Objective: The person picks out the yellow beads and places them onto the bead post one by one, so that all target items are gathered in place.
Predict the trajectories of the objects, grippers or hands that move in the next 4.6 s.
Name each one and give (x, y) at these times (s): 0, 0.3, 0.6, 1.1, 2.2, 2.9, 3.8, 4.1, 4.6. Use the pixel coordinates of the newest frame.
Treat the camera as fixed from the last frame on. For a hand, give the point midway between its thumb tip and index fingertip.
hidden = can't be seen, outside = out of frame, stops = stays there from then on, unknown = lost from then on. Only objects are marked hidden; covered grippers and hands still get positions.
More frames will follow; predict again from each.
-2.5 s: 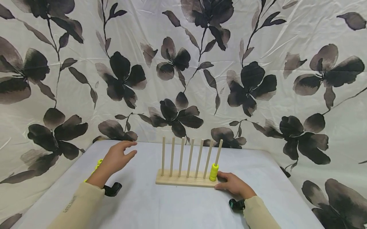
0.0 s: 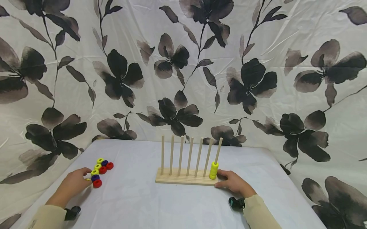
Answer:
yellow ring bead: (89, 179) (89, 179) (89, 180) (88, 181) (102, 171) (124, 167) (146, 165) (151, 163) (159, 162)
left hand: (88, 178) (87, 181) (87, 182) (86, 182) (101, 170) (122, 166) (143, 165) (147, 163) (155, 161)

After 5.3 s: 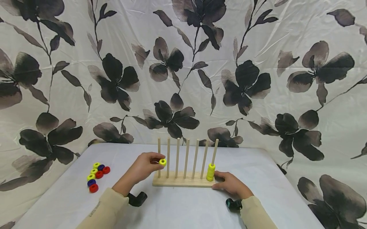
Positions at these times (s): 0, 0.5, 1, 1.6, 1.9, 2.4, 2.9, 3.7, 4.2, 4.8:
yellow ring bead: (163, 162) (169, 161) (177, 161) (188, 155) (193, 151) (200, 145) (206, 140) (213, 137) (216, 136) (218, 137)
left hand: (160, 162) (166, 161) (173, 160) (184, 154) (189, 150) (195, 144) (201, 139) (208, 136) (211, 135) (213, 136)

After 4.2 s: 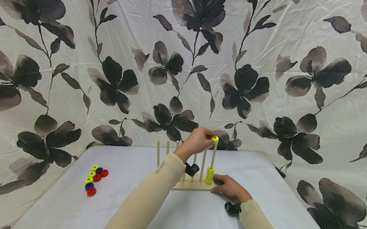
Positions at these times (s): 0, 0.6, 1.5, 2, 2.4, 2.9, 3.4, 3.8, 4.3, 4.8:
yellow ring bead: (215, 139) (217, 140) (212, 166) stops
left hand: (210, 138) (212, 139) (207, 139) (199, 137) (192, 135) (181, 134) (169, 133) (159, 134) (149, 137) (141, 140)

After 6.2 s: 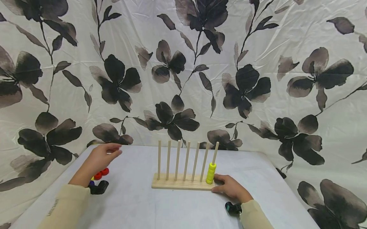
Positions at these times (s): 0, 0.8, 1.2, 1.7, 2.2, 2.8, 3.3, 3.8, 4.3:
left hand: (118, 148) (109, 154) (102, 158) (96, 162) (91, 171) (87, 175) (87, 176) (88, 177) (89, 172)

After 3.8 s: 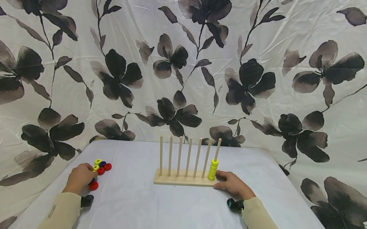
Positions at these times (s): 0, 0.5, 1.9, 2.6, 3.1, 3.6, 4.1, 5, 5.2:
yellow ring bead: (95, 172) (96, 168) (117, 156) (127, 149) (134, 143) (142, 137) (152, 132) (170, 132) (174, 132)
left hand: (90, 173) (91, 168) (115, 156) (124, 148) (130, 141) (138, 136) (148, 131) (165, 131) (169, 132)

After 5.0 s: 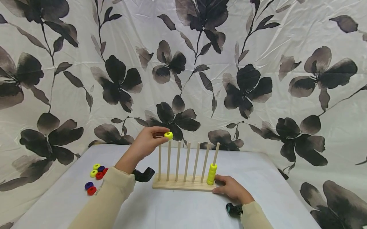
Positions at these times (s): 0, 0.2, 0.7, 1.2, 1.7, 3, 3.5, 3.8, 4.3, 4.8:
yellow ring bead: (169, 135) (172, 135) (180, 137) (189, 137) (198, 138) (214, 141) (217, 141) (219, 141) (219, 142) (214, 163)
left hand: (164, 135) (168, 135) (175, 136) (184, 136) (193, 137) (209, 140) (212, 140) stops

